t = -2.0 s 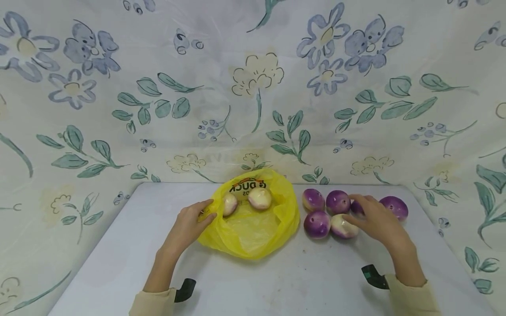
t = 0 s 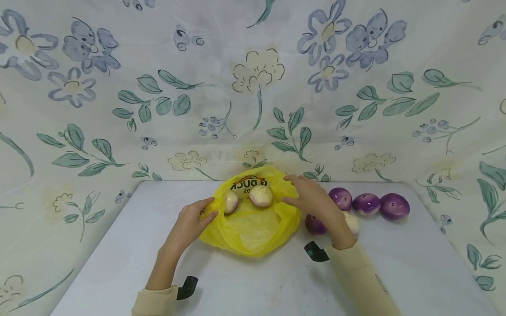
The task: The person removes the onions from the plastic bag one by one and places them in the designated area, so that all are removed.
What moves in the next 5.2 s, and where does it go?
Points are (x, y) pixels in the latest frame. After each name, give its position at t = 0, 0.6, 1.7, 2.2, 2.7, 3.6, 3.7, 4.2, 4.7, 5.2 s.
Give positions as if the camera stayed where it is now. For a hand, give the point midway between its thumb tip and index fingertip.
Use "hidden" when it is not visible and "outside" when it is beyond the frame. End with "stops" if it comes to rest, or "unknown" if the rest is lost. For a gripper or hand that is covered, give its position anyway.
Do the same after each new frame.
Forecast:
purple and white onion: (261, 196) (261, 196) (259, 195) (258, 198) (256, 203) (252, 207) (250, 206) (254, 205) (273, 204) (290, 205)
right hand: (269, 189) (257, 189) (245, 192) (244, 195) (241, 200) (235, 205) (234, 204) (238, 202) (254, 202) (273, 202)

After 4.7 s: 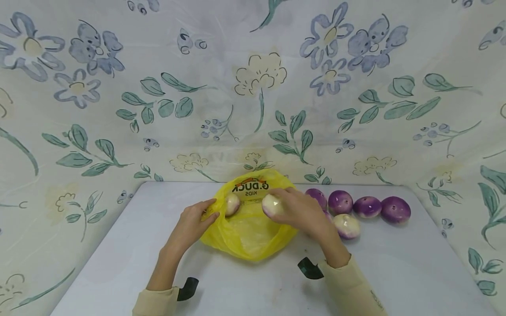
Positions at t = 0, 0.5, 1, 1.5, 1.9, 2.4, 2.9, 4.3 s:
purple and white onion: (274, 206) (291, 207) (311, 212) (331, 212) (344, 210) (365, 211) (374, 222) (376, 231)
right hand: (255, 204) (273, 204) (293, 208) (314, 209) (328, 208) (344, 209) (355, 219) (358, 224)

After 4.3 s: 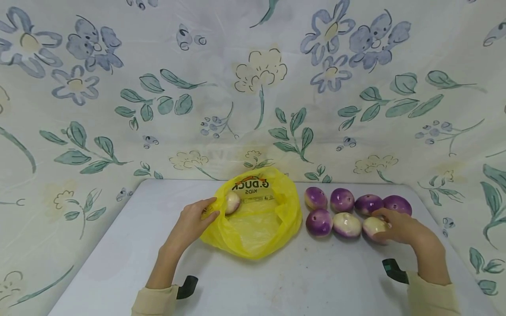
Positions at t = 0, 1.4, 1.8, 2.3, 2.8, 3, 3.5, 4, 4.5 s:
right hand: (358, 223) (348, 213) (337, 209) (322, 211) (310, 214) (303, 217) (288, 214) (273, 216) (261, 209)

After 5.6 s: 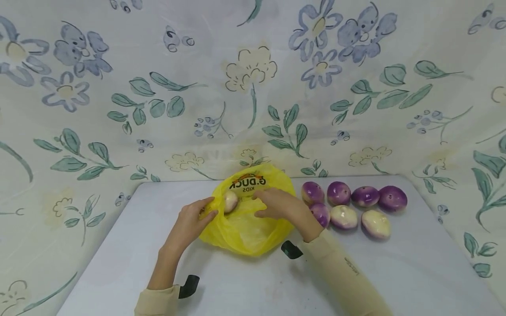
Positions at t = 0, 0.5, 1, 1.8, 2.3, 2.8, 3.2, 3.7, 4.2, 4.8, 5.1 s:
purple and white onion: (230, 202) (230, 202) (230, 202) (230, 203) (231, 204) (232, 205) (232, 207) (234, 207) (236, 211) (244, 213) (247, 212)
right hand: (241, 207) (229, 203) (220, 200) (214, 201) (216, 203) (214, 202) (216, 204) (217, 204) (220, 211) (230, 212) (234, 210)

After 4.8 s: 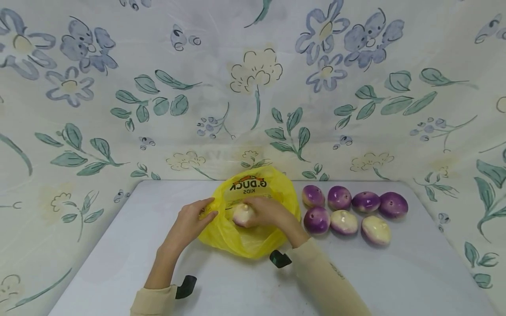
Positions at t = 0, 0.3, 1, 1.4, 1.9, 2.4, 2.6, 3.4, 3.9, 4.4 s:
purple and white onion: (244, 215) (247, 214) (263, 206) (276, 206) (294, 203) (312, 201) (320, 200) (357, 198) (377, 203) (398, 213)
right hand: (230, 213) (234, 212) (249, 204) (262, 204) (280, 201) (299, 200) (308, 199) (343, 196) (362, 201) (382, 211)

